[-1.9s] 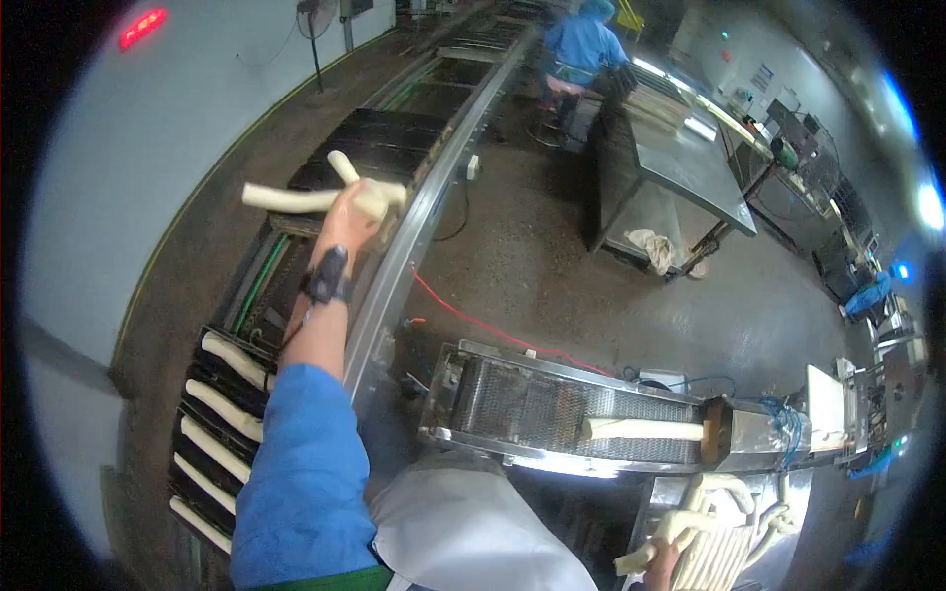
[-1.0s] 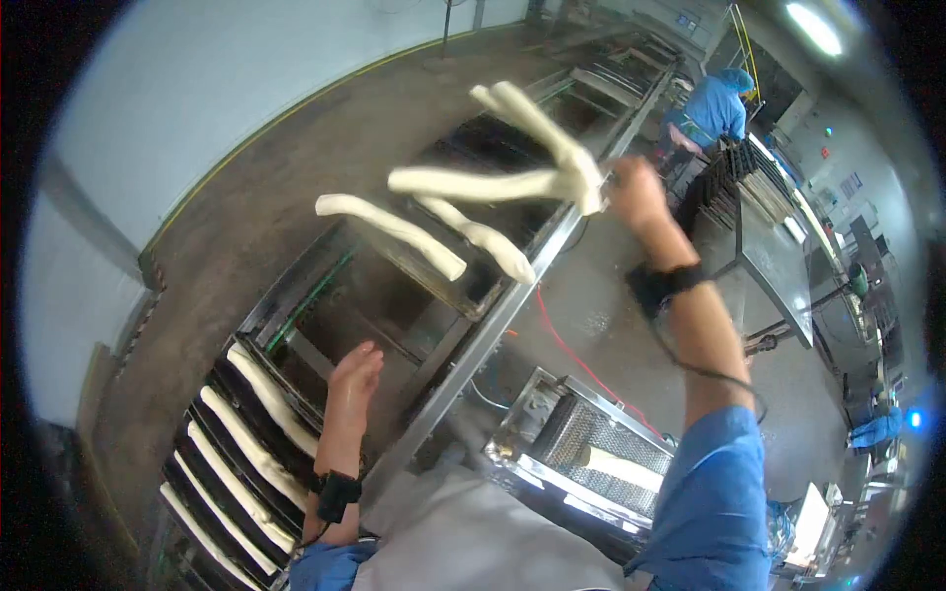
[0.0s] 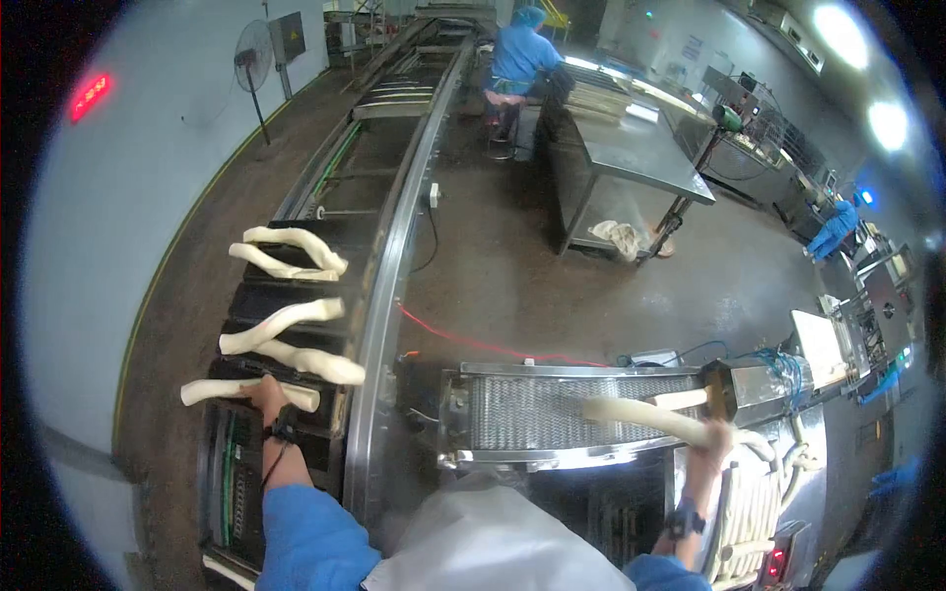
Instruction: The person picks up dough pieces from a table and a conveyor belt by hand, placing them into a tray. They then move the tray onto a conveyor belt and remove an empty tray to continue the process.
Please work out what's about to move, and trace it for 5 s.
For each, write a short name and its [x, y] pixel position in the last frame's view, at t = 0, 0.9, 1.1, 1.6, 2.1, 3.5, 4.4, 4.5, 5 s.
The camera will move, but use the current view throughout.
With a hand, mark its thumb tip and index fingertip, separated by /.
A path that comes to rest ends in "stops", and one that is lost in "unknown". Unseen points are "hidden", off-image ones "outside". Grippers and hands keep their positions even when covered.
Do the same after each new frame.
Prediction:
pale dough log: [248, 390] outside stops
pale dough log: [307, 359] [302, 425] [317, 425] [292, 464] outside stops
pale dough log: [281, 321] [281, 321] [281, 321] [281, 321] [248, 461] outside stops
pale dough log: [278, 266] [278, 266] [278, 266] [278, 266] [278, 266] [278, 266] outside stops
pale dough log: [300, 241] [300, 241] [300, 241] [300, 241] [300, 241] [246, 496] [269, 580] stops
pale dough log: [680, 399] [651, 385] [643, 377] [597, 387] [570, 385] [594, 404] [526, 423] [522, 422] [584, 351]
pale dough log: hidden hidden hidden [685, 393] [685, 393] [653, 384] [592, 381] [593, 379] [625, 360]
left hand: [270, 379]/[250, 386] [352, 408]/[307, 409] [357, 413]/[317, 417] [270, 450]/[254, 447] [281, 454]/[268, 451] [272, 485]/[258, 486] outside outside [292, 437]/[279, 434]
right hand: [726, 429]/[718, 422] [607, 393]/[607, 383] [590, 382]/[587, 363] [566, 397]/[568, 375] [533, 400]/[535, 381] [594, 401]/[595, 385] [528, 426]/[519, 405] [520, 420]/[511, 397] [649, 342]/[652, 333]

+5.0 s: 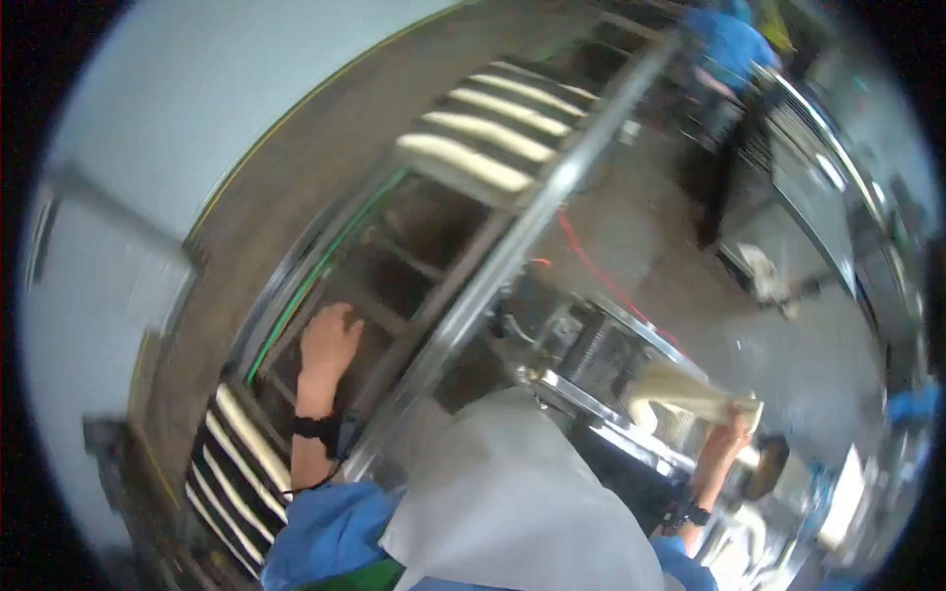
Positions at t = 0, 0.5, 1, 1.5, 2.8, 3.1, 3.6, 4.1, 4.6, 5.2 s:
pale dough log: [702, 402] [683, 477] [666, 523] [665, 465] [665, 465] [665, 465] [638, 473] [639, 479] [701, 571] [717, 558]
pale dough log: hidden [745, 409] [745, 409] [725, 401] hidden hidden hidden hidden hidden hidden
pale dough log: hidden hidden hidden [787, 467] [787, 467] [787, 467] [787, 467] [787, 467] [648, 396] [661, 425]
left hand: [355, 324]/[345, 315] [602, 222]/[607, 204] [720, 414]/[735, 404] [713, 411]/[727, 392] [578, 438]/[573, 428] [571, 415]/[567, 410] [544, 433]/[541, 423] [604, 485]/[615, 484] [618, 391]/[633, 375] [651, 415]/[647, 422]
right hand: [736, 409]/[743, 400] [683, 578]/[674, 578] [697, 540]/[699, 561] [724, 541]/[730, 538] [614, 476]/[614, 472] [606, 443]/[610, 440] [615, 447]/[617, 445] [616, 474]/[623, 473] [692, 583]/[701, 575] [689, 581]/[692, 581]

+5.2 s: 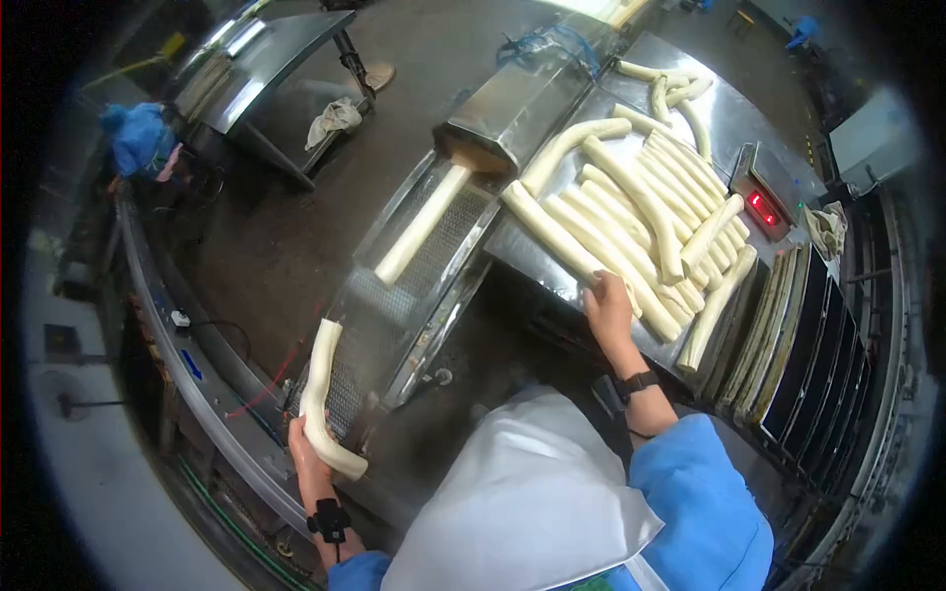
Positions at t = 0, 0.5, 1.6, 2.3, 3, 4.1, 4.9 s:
pale dough log: [565, 245] [583, 278] [583, 278] [576, 355] [199, 578] outside outside
pale dough log: [316, 402] [321, 302] [378, 419] outside outside outside outside
pale dough log: [424, 222] [424, 222] [388, 382] outside outside stops
pale dough log: [599, 251] [599, 251] [599, 251] [577, 307] [180, 537] [261, 573] outside
pale dough log: hidden hidden [619, 263] [567, 340] [176, 547] [234, 537] [234, 537]
pale dough log: hidden hidden [476, 211] [476, 211] [476, 211] [441, 323] hidden
left hand: [304, 415]/[319, 411] [347, 319]/[331, 294] [428, 447]/[428, 426] [204, 565]/[200, 546] [286, 575]/[297, 575] [289, 572]/[281, 581] outside
right hand: [594, 287]/[599, 278] [624, 319]/[641, 293] [642, 367]/[642, 320] [559, 389]/[555, 348] [192, 568]/[175, 561] [498, 333]/[503, 317] [500, 337]/[501, 335]

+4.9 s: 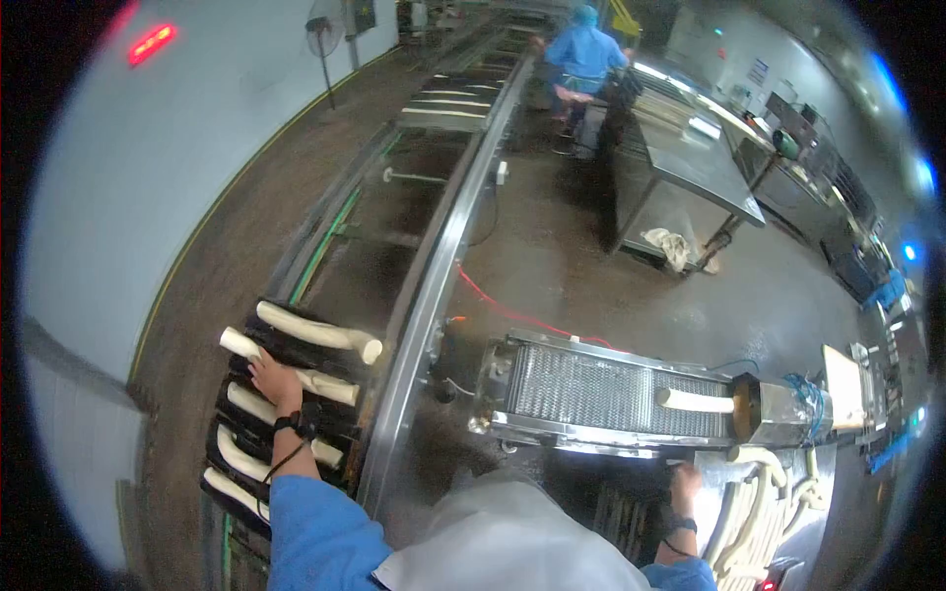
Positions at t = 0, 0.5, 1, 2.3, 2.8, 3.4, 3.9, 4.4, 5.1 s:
black baking tray with dough logs: [451, 103] [451, 103] [451, 103] [451, 103] [451, 103] [515, 187] [464, 233] [340, 361] hidden
pale dough log: [241, 458] [241, 458] [241, 458] outside hidden hidden hidden hidden hidden
pale dough log: [288, 369] [274, 420] [266, 470] [266, 470] hidden hidden hidden hidden hidden
pale dough log: [318, 331] [318, 331] [285, 427] [272, 512] hidden hidden hidden hidden hidden
pale dough log: [695, 400] [681, 454] [702, 431] hidden hidden hidden hidden hidden hidden
pale dough log: hidden hidden hidden hidden [688, 376] [688, 376] [667, 369] [728, 385] [809, 518]
left hand: [276, 370]/[255, 353] [283, 416]/[262, 413] [331, 451]/[309, 435] outside [377, 283]/[374, 259] [448, 248]/[437, 228] [417, 325]/[401, 330] [342, 416]/[335, 421] [685, 441]/[667, 452]
right hand: [677, 471]/[678, 471] [639, 416]/[647, 392] [706, 426]/[717, 416] [616, 392]/[615, 365] [631, 420]/[637, 393] [641, 401]/[654, 372] [609, 363]/[611, 354] [723, 389]/[725, 380] outside

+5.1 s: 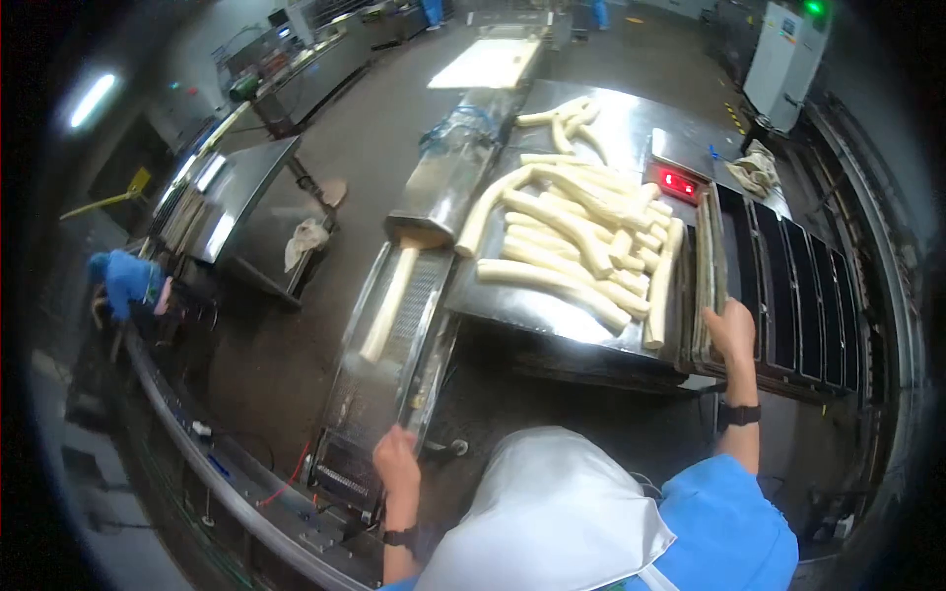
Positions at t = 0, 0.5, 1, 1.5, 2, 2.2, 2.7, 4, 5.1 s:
black five-slot baking tray: [783, 293] [711, 292] [492, 401] outside outside outside [244, 567] stops
pale dough log: [390, 303] [390, 303] [390, 303] [390, 303] [390, 303] [369, 478] [332, 481] [509, 326] outside
pale dough log: hidden hidden hidden hidden [386, 364] [386, 364] [386, 364] [386, 364] outside
pale dough log: hidden hidden hidden hidden hidden hidden hidden [539, 285] outside
pale dough log: hidden hidden hidden hidden hidden hidden hidden [557, 275] outside
pale dough log: hidden hidden hidden hidden hidden hidden hidden [563, 261] [334, 590]
left hand: [397, 430]/[412, 441] [614, 324]/[613, 322] [386, 502]/[382, 482] outside outside outside [321, 588]/[308, 581] [547, 328]/[537, 320] outside
right hand: [711, 313]/[724, 310] [755, 323]/[766, 297] [663, 348]/[665, 338] [298, 567]/[291, 560] [315, 576]/[299, 573] [353, 530]/[333, 514] [327, 492]/[324, 474] [593, 298]/[604, 277] [358, 579]/[351, 582]

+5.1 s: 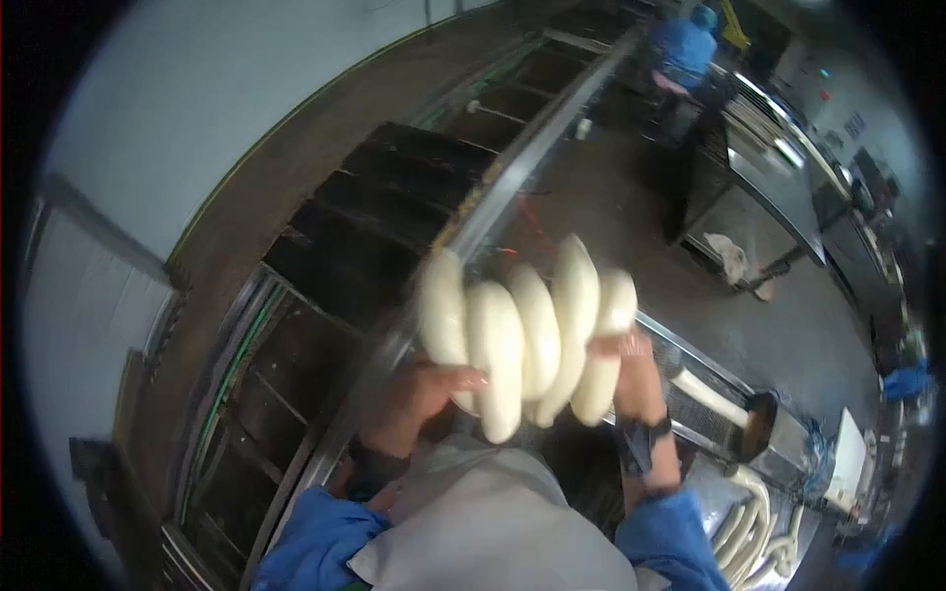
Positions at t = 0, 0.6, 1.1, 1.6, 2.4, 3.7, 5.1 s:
black five-slot baking tray: [377, 222] [357, 254] [340, 269] [340, 269] [340, 269] hidden hidden
pale dough log: [443, 318] [272, 296] [272, 296] [272, 296] [272, 296] hidden hidden
pale dough log: [495, 352] [320, 286] [289, 311] [278, 359] [242, 422] hidden hidden
pale dough log: [535, 337] [328, 230] [328, 230] [328, 230] [328, 230] hidden hidden
pale dough log: [573, 325] [358, 200] [358, 200] [358, 200] [279, 338] hidden hidden
pale dough log: [609, 340] [391, 171] [391, 171] [391, 171] [391, 171] hidden hidden
pale dough log: [709, 396] [709, 396] [659, 375] [717, 439] hidden hidden hidden
pale dough log: hidden hidden [739, 418] [739, 418] [739, 418] [739, 418] [744, 528]
left hand: [479, 379]/[485, 346] [320, 340]/[297, 325] [303, 316]/[284, 293] [284, 357]/[268, 336] [292, 345]/[282, 337] [564, 295]/[576, 284] [559, 446]/[567, 436]
right hand: [594, 360]/[590, 349] [570, 299]/[574, 281] [602, 345]/[610, 323] [725, 469]/[742, 461] [688, 452]/[687, 452] outside [722, 552]/[730, 550]

